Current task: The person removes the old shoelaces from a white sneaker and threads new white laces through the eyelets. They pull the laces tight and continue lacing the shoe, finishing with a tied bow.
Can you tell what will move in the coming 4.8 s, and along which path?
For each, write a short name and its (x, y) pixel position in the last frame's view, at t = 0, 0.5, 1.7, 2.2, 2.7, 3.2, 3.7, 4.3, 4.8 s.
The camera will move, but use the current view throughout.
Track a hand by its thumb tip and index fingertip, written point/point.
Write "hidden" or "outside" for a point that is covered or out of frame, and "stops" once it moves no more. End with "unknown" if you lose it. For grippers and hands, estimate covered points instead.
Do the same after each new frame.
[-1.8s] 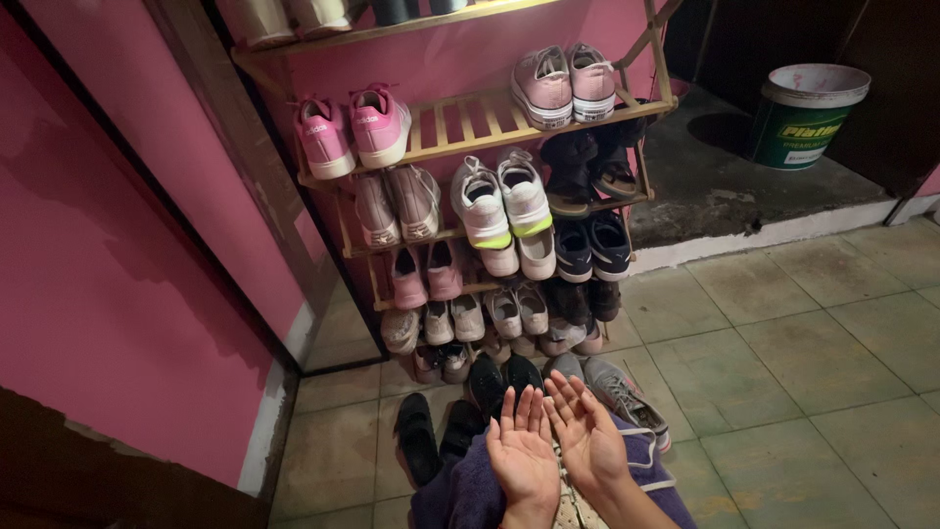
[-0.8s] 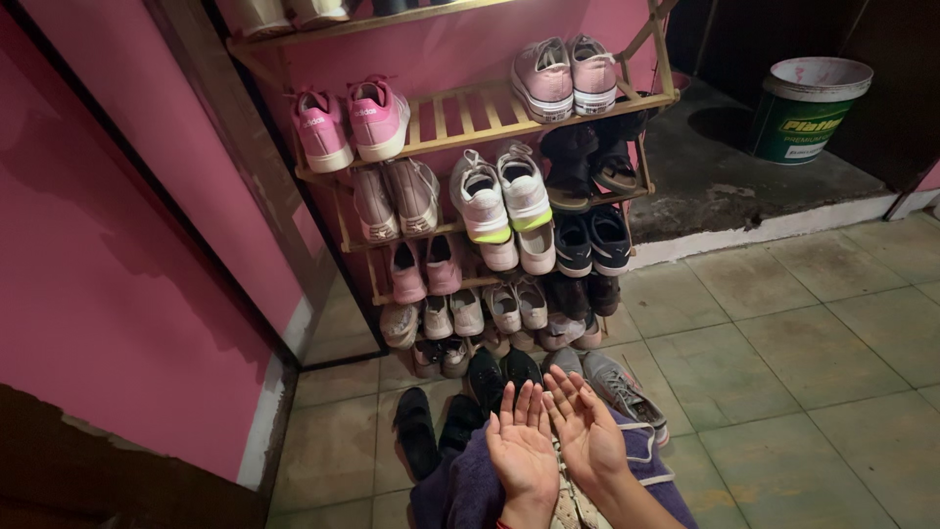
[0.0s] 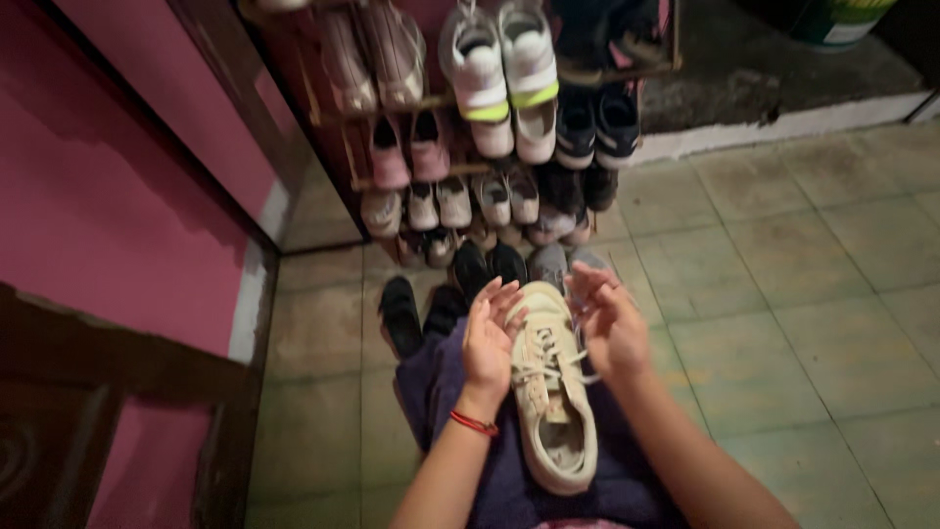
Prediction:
white sneaker: (552, 388) (552, 351) (542, 370) (542, 371) (546, 372) (541, 371) (542, 375) (539, 385) (548, 388)
white shoelace: (555, 364) (561, 314) (553, 343) (545, 343) (553, 340) (546, 341) (542, 346) (535, 350) (544, 352)
left hand: (483, 306)/(499, 287) (557, 351)/(556, 328) (515, 362)/(518, 353) (482, 355)/(485, 335) (540, 365)/(539, 358) (524, 355)/(513, 338) (543, 383)/(545, 372) (537, 397)/(511, 330) (533, 382)/(506, 346)
right hand: (606, 288)/(593, 273) (580, 358)/(592, 337) (574, 379)/(589, 387) (571, 381)/(588, 388) (563, 385)/(584, 391) (562, 384)/(582, 390) (568, 371)/(584, 383) (540, 375)/(535, 350) (573, 343)/(584, 342)

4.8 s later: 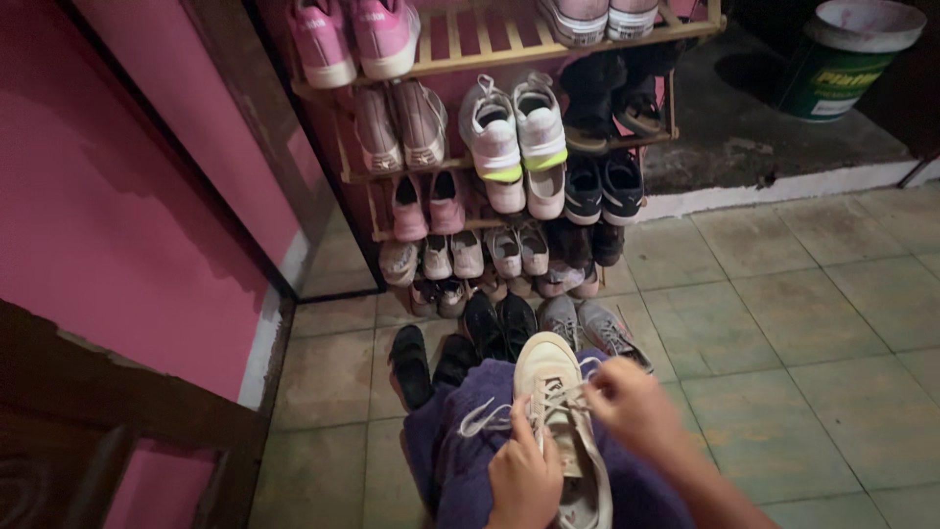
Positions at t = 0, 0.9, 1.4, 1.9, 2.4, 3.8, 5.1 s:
white shoelace: (558, 400) (545, 394) (578, 390) (552, 393) (553, 394) (556, 391) (585, 390)
left hand: (548, 431)/(521, 393) (550, 425)/(520, 386) (548, 429)/(522, 387) (547, 432)/(519, 388) (547, 429)/(520, 388) (541, 422)/(514, 384) (562, 405)/(556, 406)
right hand: (588, 391)/(599, 390) (559, 417)/(558, 403) (633, 359)/(641, 355) (556, 435)/(551, 417) (570, 398)/(578, 390) (580, 401)/(581, 398) (584, 436)/(602, 443)

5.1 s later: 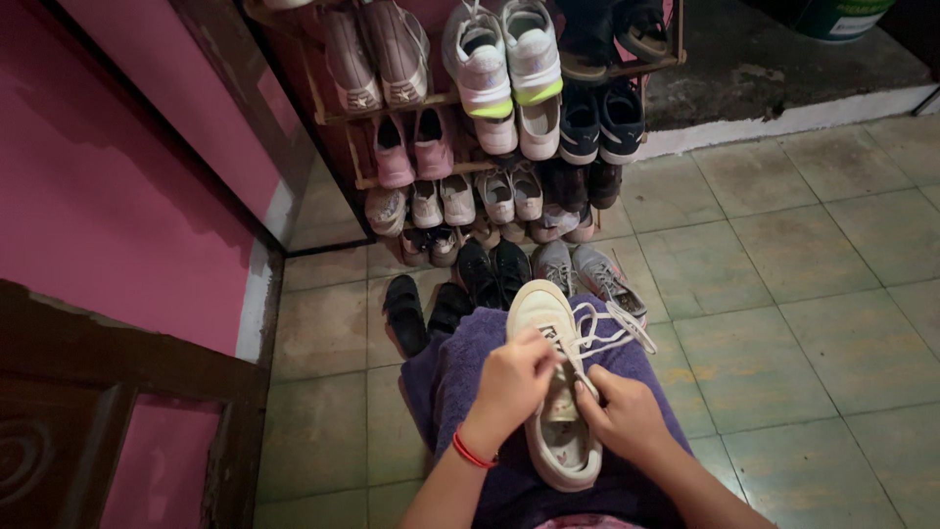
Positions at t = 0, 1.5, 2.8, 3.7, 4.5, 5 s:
white shoelace: (580, 341) (545, 334) (543, 342) (572, 343) (546, 338) (533, 353)
left hand: (557, 356)/(550, 357) (457, 322)/(454, 326) (423, 314)/(427, 318) (562, 364)/(562, 360) (486, 368)/(472, 367) (555, 382)/(531, 357)
right hand: (578, 386)/(595, 392) (577, 376)/(594, 384) (581, 383)/(596, 390) (579, 387)/(596, 393) (570, 372)/(587, 365) (544, 352)/(550, 342)

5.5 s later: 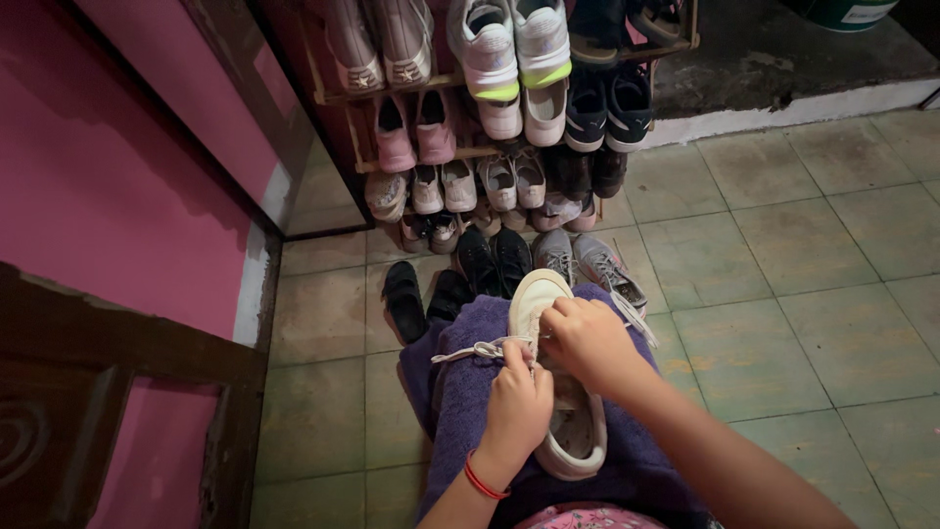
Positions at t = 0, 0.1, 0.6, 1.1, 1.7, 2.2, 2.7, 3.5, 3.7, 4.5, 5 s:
white shoelace: (529, 342) (529, 343) (551, 330) (525, 352) (563, 330) (551, 330) (542, 328) (548, 330) (535, 333) (576, 331) (585, 324)
right hand: (546, 345)/(551, 329) (541, 342)/(548, 331) (585, 305)/(585, 310) (552, 358)/(549, 342) (613, 288)/(621, 286) (560, 344)/(559, 328) (560, 334)/(563, 327) (550, 346)/(555, 331) (547, 348)/(545, 335) (619, 369)/(632, 357) (634, 321)/(647, 316)

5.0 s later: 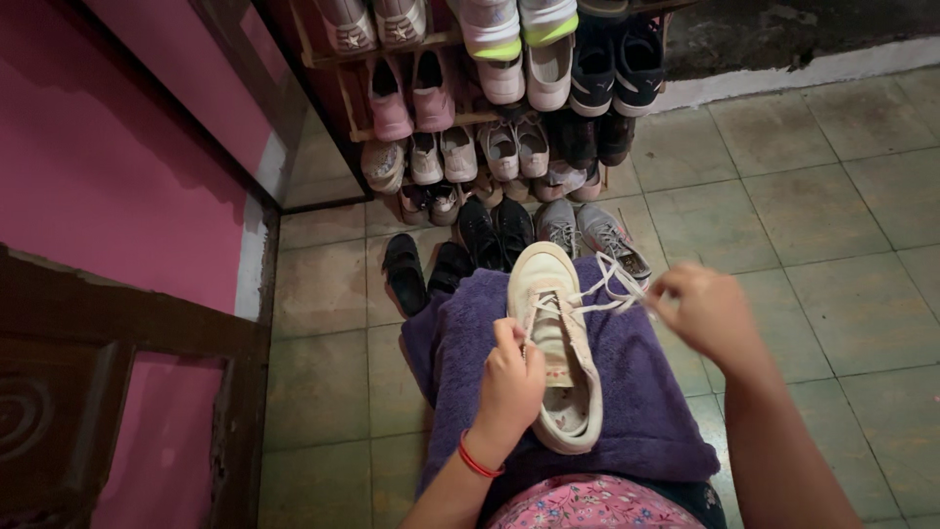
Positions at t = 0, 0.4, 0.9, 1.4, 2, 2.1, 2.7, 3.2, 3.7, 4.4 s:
white shoelace: (590, 301) (608, 296) (615, 295) (597, 302) (607, 293) (609, 295) (557, 298) (582, 296) (550, 301) (575, 298)
left hand: (530, 344)/(521, 330) (568, 323)/(559, 314) (570, 320)/(564, 319) (515, 298)/(508, 304) (564, 318)/(564, 315) (565, 314)/(563, 314) (449, 285)/(439, 291) (572, 320)/(566, 310) (466, 289)/(461, 297) (567, 322)/(562, 310)
right hand: (642, 298)/(656, 293) (649, 291)/(653, 278) (574, 359)/(599, 365) (589, 351)/(601, 362) (576, 333)/(596, 349) (575, 331)/(593, 346) (585, 324)/(582, 339) stops

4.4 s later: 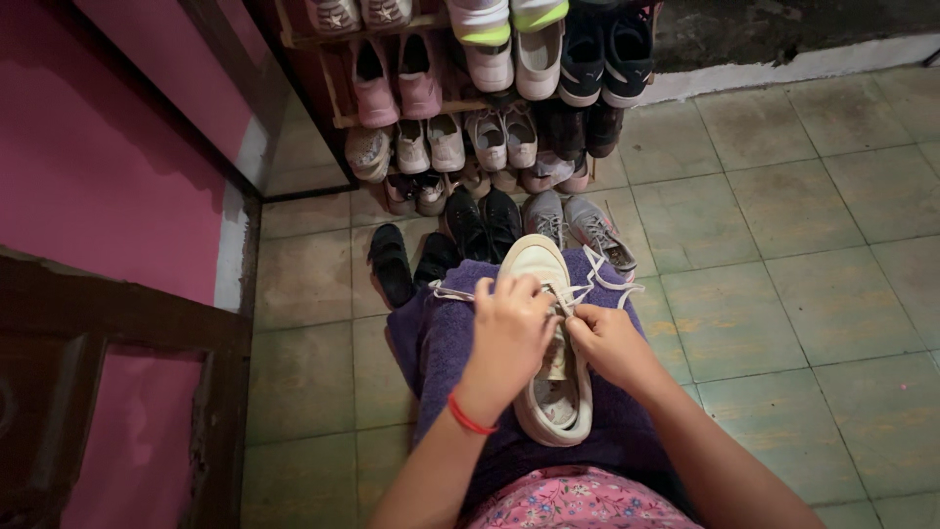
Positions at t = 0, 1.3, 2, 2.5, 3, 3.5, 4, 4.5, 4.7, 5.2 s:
white shoelace: (564, 294) (542, 297) (548, 294) (506, 296) (517, 294) stops
left hand: (556, 319)/(551, 306) (541, 319)/(529, 308) (547, 312)/(542, 307) (440, 289)/(432, 293) (540, 330)/(512, 329) (524, 325)/(510, 335) stops
right hand: (571, 320)/(576, 331) (556, 318)/(571, 316) (563, 314)/(571, 316) (558, 317)/(574, 318) (542, 305)/(545, 289) (547, 308)/(557, 297) (537, 300)/(545, 292) (544, 303)/(542, 286) (534, 303)/(537, 289) (558, 273)/(570, 270)

